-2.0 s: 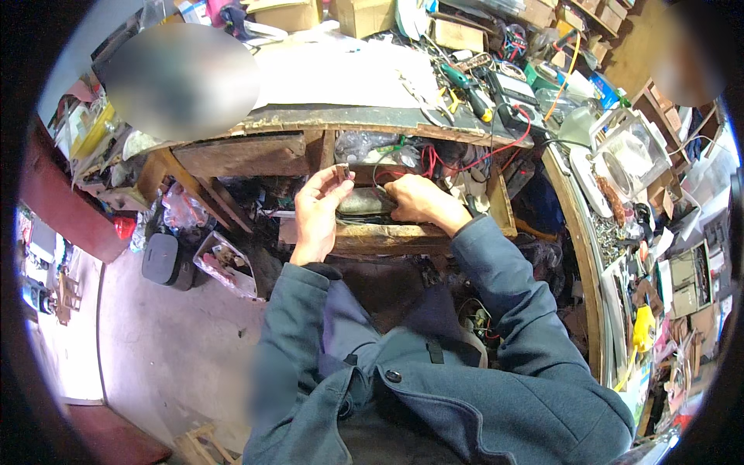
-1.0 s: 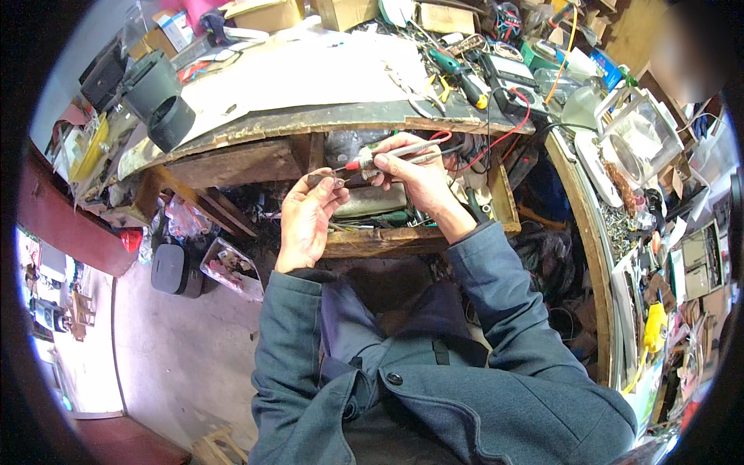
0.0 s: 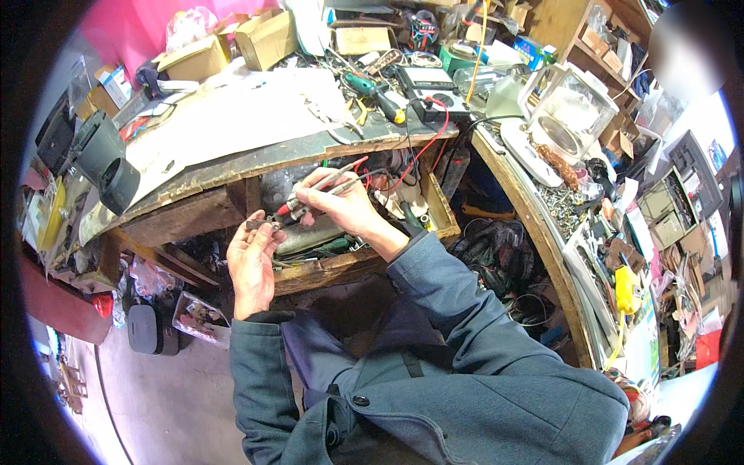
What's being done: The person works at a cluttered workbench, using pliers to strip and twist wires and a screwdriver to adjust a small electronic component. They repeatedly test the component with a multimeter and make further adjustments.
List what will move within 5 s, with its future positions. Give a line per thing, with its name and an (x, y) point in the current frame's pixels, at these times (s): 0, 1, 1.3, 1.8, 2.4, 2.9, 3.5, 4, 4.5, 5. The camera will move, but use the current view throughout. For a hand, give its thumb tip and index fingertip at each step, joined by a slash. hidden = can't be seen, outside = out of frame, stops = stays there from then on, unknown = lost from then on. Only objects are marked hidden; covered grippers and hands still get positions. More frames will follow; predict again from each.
small metal electronic component: (265, 224) (269, 222) (269, 223) (273, 223) (278, 218) (275, 217) (275, 224) (276, 226) (281, 227) (283, 228)
pair of red and black multimeter probes: (316, 192) (319, 208) (317, 232) (316, 245) stops
needle-nose pliers: (331, 121) (331, 121) (331, 121) (331, 121) (327, 114) (344, 115) (318, 231) (318, 233) stops
left hand: (265, 227)/(261, 214) (273, 228)/(263, 206) (269, 227)/(265, 217) (273, 227)/(271, 220) (280, 225)/(275, 216) (281, 224)/(273, 206) (285, 231)/(274, 209) (285, 233)/(276, 213) (286, 235)/(283, 217) (284, 236)/(284, 218)
right hand: (300, 194)/(300, 196) (313, 215)/(339, 202) (308, 218)/(335, 203) (310, 193)/(331, 195) (328, 126)/(338, 118) (356, 109)/(347, 119) (347, 254)/(351, 233) (345, 254)/(348, 238) (348, 253)/(348, 239) (351, 250)/(348, 242)

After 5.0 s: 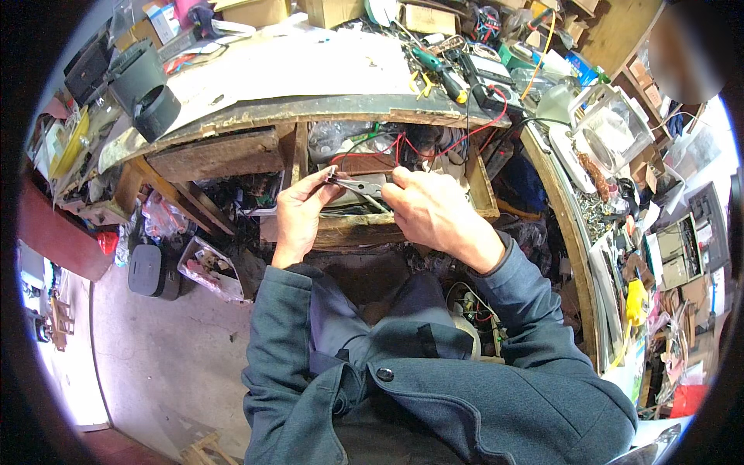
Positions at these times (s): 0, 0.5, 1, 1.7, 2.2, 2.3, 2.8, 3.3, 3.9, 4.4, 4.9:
small metal electronic component: (332, 177) (333, 177) (328, 174) (330, 173) (326, 170) (325, 169) (311, 167) stops
pair of red and black multimeter probes: (373, 202) (373, 202) (373, 202) (373, 202) (361, 188) (361, 189) (379, 151) (383, 141) (405, 135) (396, 133) (398, 133)
needle-nose pliers: (374, 189) (374, 193) (386, 177) (400, 90) stops
left hand: (332, 185)/(335, 167) (334, 187)/(336, 169) (327, 179)/(328, 162) (327, 178)/(323, 167) (328, 179)/(322, 161) (327, 179)/(322, 161) (309, 168)/(311, 163) stops
right hand: (400, 210)/(401, 200) (403, 211)/(397, 201) (405, 207)/(413, 193) (395, 96)/(409, 88) (369, 206)/(373, 183) (371, 206)/(371, 185) (368, 160)/(370, 152) (374, 143)/(371, 139) stops

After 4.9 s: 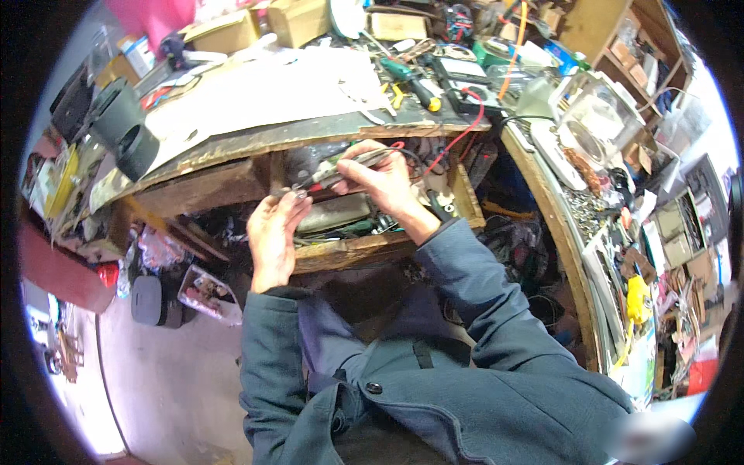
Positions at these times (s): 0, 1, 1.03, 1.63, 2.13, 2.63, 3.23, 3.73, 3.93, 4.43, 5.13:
small metal electronic component: (292, 194) (300, 194) (302, 193) (308, 193) (300, 192) (301, 202) (299, 192) (293, 193) stops
pair of red and black multimeter probes: (342, 170) (323, 226) (316, 241) stops
needle-nose pliers: (364, 105) (364, 105) (364, 105) (365, 103) (382, 111) (316, 166) (317, 155) (339, 214) (339, 214) (337, 208) (333, 215)
left hand: (289, 195)/(291, 193) (310, 201)/(296, 191) (310, 201)/(297, 191) (316, 201)/(303, 192) (314, 197)/(300, 188) (316, 202)/(304, 197) (300, 199)/(300, 192) stops
right hand: (343, 164)/(343, 162) (338, 193)/(363, 191) (338, 189)/(359, 189) (364, 105)/(382, 97) (361, 116)/(368, 118) (307, 191)/(311, 188) (319, 172)/(329, 186) (357, 237)/(361, 227) (355, 238)/(360, 224) (358, 228)/(361, 218) (349, 237)/(358, 228)

